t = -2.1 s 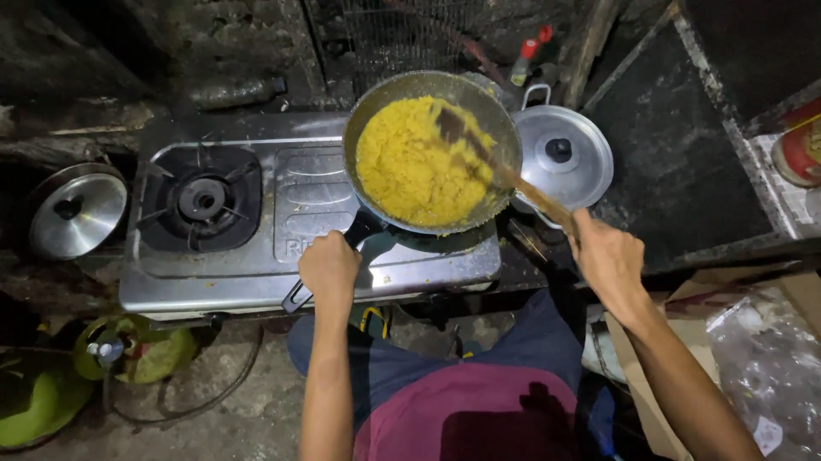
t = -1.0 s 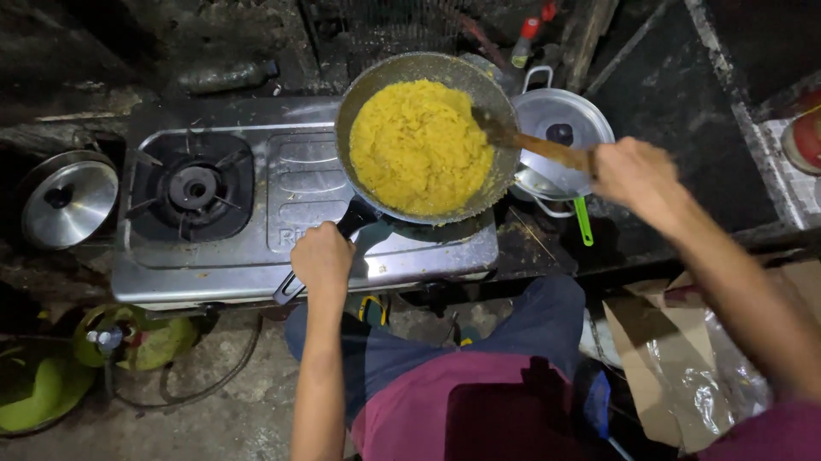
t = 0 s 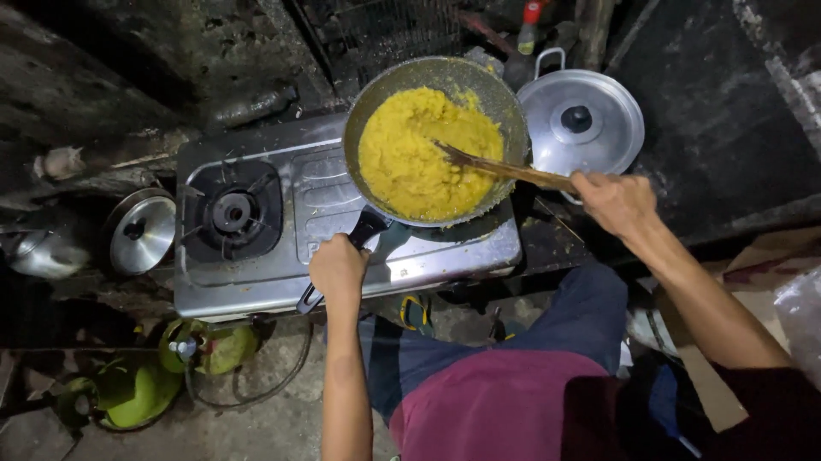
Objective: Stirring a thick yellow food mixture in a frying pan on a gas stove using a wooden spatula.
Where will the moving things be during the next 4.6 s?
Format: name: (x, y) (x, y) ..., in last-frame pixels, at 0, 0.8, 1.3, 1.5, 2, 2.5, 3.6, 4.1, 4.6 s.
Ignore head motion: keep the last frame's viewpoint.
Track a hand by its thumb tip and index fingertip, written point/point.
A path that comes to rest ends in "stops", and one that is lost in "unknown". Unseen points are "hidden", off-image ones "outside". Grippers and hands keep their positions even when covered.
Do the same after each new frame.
wooden spatula: (507, 172) (541, 134) (512, 170) (507, 173) (514, 178) (520, 184) (507, 214) (513, 204) (553, 167)
right hand: (586, 189)/(580, 183) (623, 154)/(609, 135) (561, 201)/(558, 188) (553, 202)/(547, 185) (552, 209)/(548, 183) (559, 222)/(555, 197) (503, 269)/(510, 246) (533, 258)/(548, 234) (644, 206)/(655, 171)

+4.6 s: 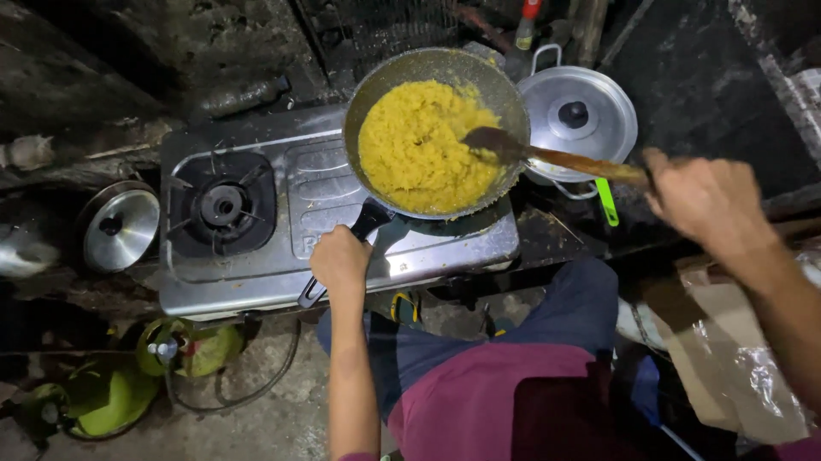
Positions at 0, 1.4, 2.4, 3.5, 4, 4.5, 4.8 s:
wooden spatula: (555, 158) (531, 146) (501, 173) (502, 144) (523, 187) (467, 201) (434, 201)
right hand: (647, 195)/(655, 160) (602, 158)/(614, 153) (519, 203)/(543, 159) (534, 164)/(540, 134) (561, 189)/(568, 154) (489, 201)/(497, 144) (442, 226)/(449, 181)

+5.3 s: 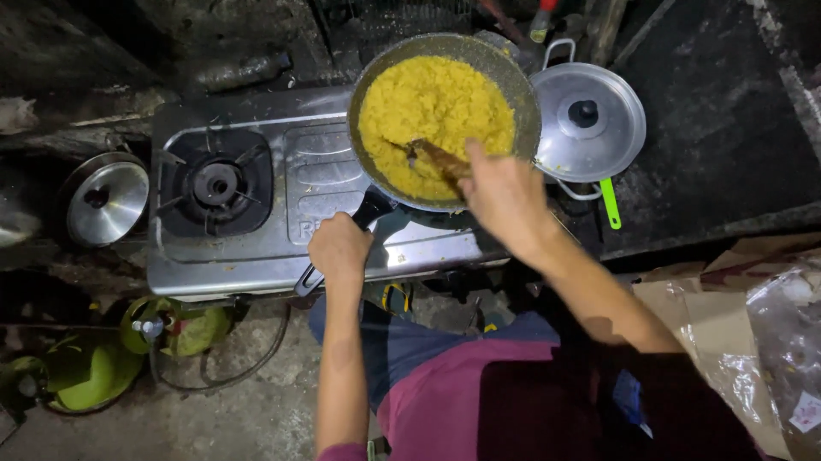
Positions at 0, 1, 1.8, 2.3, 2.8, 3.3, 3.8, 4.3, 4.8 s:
wooden spatula: (441, 161) (491, 199) (495, 162) (503, 188) (462, 158) (549, 177) (488, 171) (491, 152) (558, 171)
right hand: (463, 193)/(465, 151) (505, 231)/(535, 178) (538, 179)/(540, 122) (530, 200)/(560, 145) (478, 199)/(484, 149) (608, 201)/(602, 130) (502, 193)/(523, 139) (519, 182)/(514, 134) (617, 191)/(595, 102)

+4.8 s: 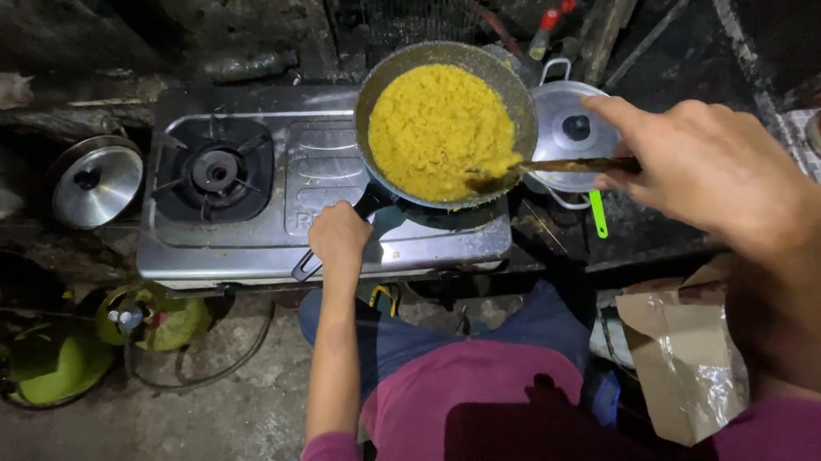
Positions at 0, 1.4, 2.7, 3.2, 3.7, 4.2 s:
wooden spatula: (558, 165) (572, 161) (563, 162) (497, 121) (568, 132) (542, 133)
right hand: (611, 186)/(595, 103) (614, 179)/(623, 121) (593, 173)/(599, 128) (498, 161)/(514, 102) (611, 150)/(619, 87) (563, 148)/(573, 94)

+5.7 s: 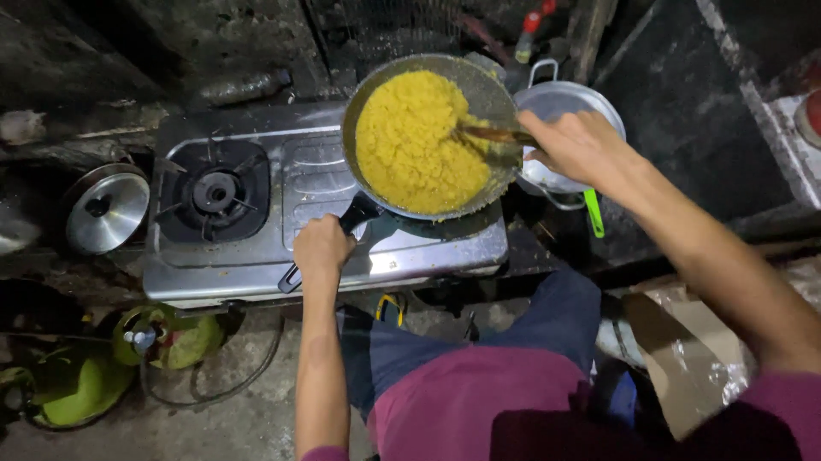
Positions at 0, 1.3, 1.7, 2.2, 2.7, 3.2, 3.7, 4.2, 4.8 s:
wooden spatula: (496, 134) (490, 151) (471, 204) (448, 147) (479, 208) (437, 159) (488, 161) (444, 178) (480, 156)
right hand: (534, 160)/(523, 124) (528, 177)/(538, 105) (478, 219)/(516, 150) (463, 149)/(477, 131) (516, 208)/(526, 150) (443, 192)/(455, 149) (532, 179)/(532, 109) (451, 183)/(476, 137) (522, 171)/(527, 126)

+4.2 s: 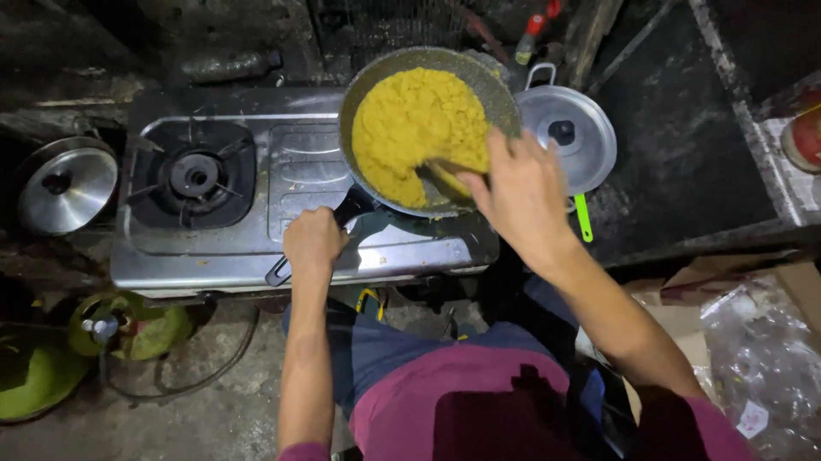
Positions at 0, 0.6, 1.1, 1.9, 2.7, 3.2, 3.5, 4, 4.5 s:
wooden spatula: (452, 175) (493, 155) (489, 187) (530, 151) (490, 141) (541, 167) (508, 140) (531, 132) (508, 180)
right hand: (459, 181)/(488, 135) (537, 172)/(544, 127) (524, 191)/(549, 150) (570, 169)/(583, 104) (521, 168)/(526, 145) (585, 170)/(598, 153) (558, 168)/(540, 114) (614, 154)/(575, 100) (552, 199)/(547, 141)

